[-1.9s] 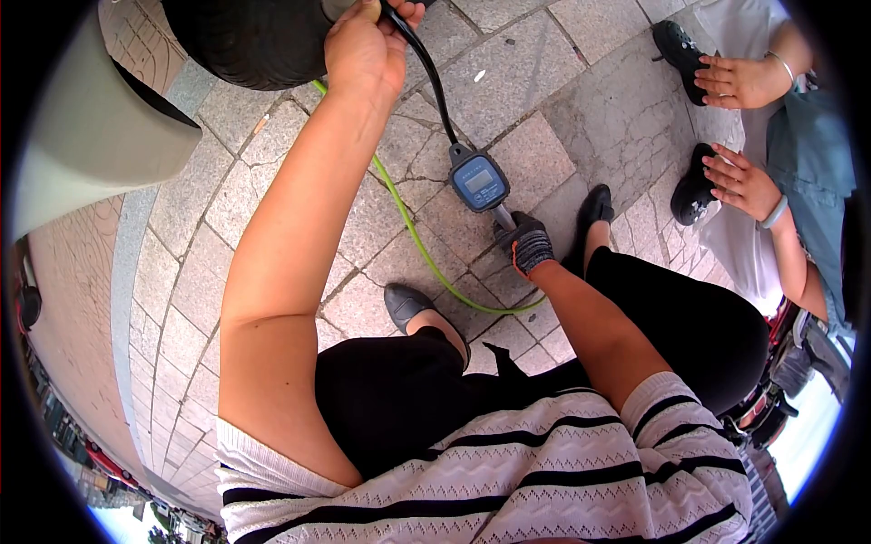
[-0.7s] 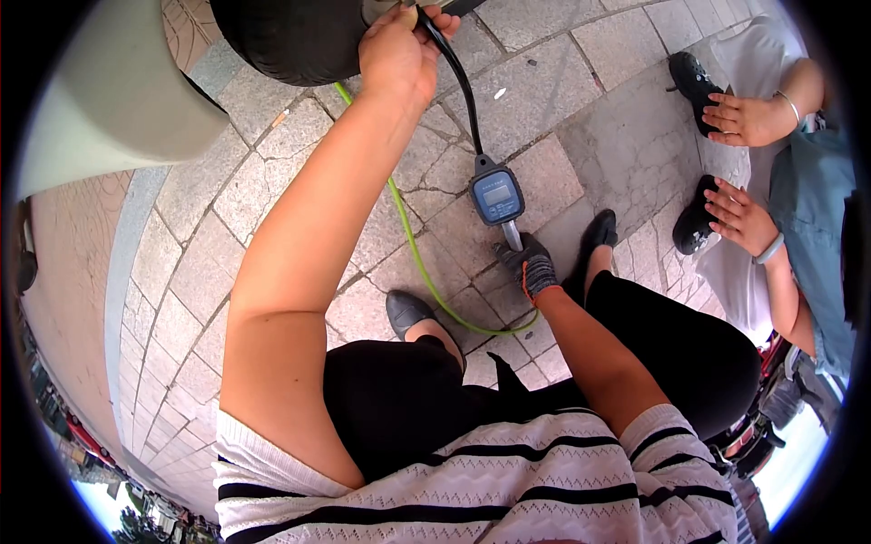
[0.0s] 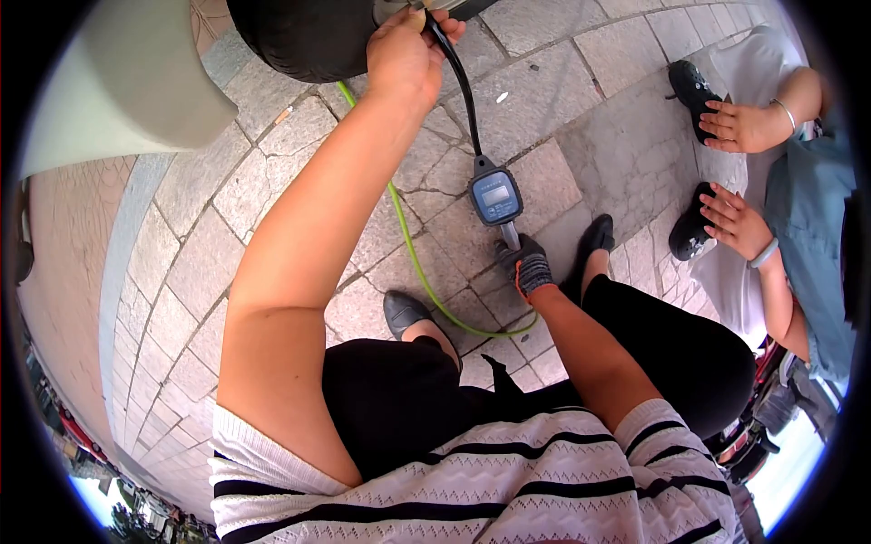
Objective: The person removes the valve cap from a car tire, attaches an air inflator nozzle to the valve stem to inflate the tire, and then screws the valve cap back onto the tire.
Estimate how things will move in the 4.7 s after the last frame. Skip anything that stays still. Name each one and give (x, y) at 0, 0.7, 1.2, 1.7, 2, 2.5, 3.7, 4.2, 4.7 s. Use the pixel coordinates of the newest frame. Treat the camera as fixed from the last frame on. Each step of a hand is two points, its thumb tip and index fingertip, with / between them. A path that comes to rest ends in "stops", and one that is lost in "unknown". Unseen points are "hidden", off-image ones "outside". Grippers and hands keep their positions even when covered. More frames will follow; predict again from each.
digital tire inflator with hose: (495, 196) (491, 199) (492, 197) (493, 196) (494, 198) (494, 199) (504, 201) (503, 210) (524, 244)
left hand: (413, 12)/(429, 5) (412, 11)/(428, 6) (414, 11)/(431, 6) (415, 9)/(429, 4) (414, 9)/(427, 5) (413, 9)/(430, 5) (410, 2)/(434, 0) (451, 14)/(465, 14) (332, 127)/(339, 130)
right hand: (500, 244)/(510, 240) (506, 245)/(513, 239) (506, 245)/(514, 240) (506, 247)/(514, 242) (507, 246)/(515, 242) (504, 245)/(513, 240) (498, 252)/(513, 243) (504, 261)/(518, 255) (563, 105)/(566, 104)

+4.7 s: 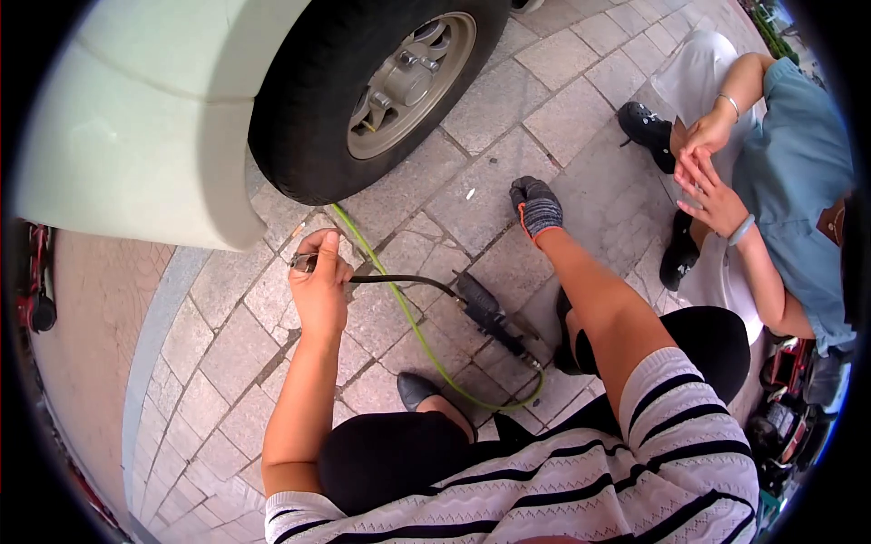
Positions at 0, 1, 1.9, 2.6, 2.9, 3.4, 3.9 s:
left hand: (330, 236)/(335, 238) (298, 328)/(307, 325) (305, 327)/(312, 327) stops
right hand: (516, 187)/(519, 185) (393, 139)/(395, 133) (374, 132)/(379, 130) (372, 133)/(377, 129) (372, 132)/(377, 133) (373, 128)/(365, 139) (369, 128)/(373, 127)

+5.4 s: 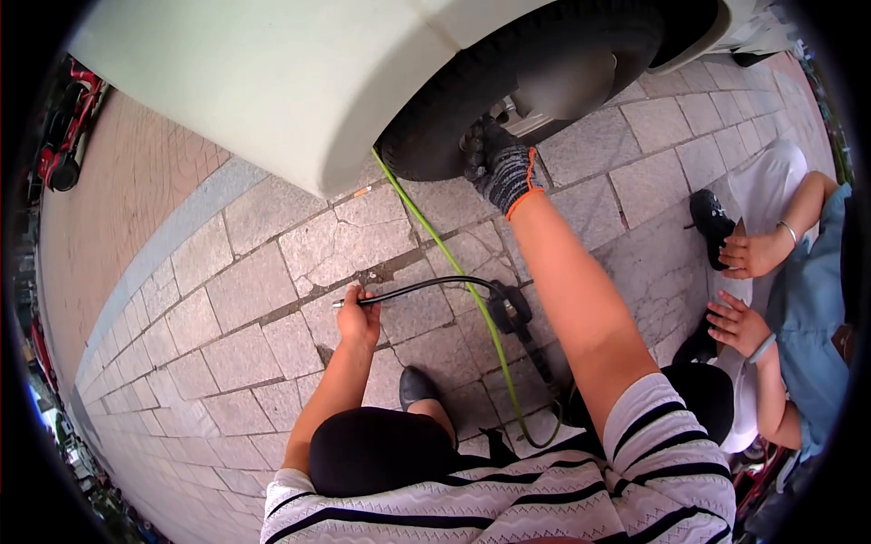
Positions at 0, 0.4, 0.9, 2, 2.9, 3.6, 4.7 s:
right hand: (482, 119)/(477, 131) (481, 117)/(478, 131) (482, 119)/(478, 126) (478, 115)/(473, 129) (485, 112)/(477, 124) (482, 113)/(479, 128) (499, 136)/(480, 151)

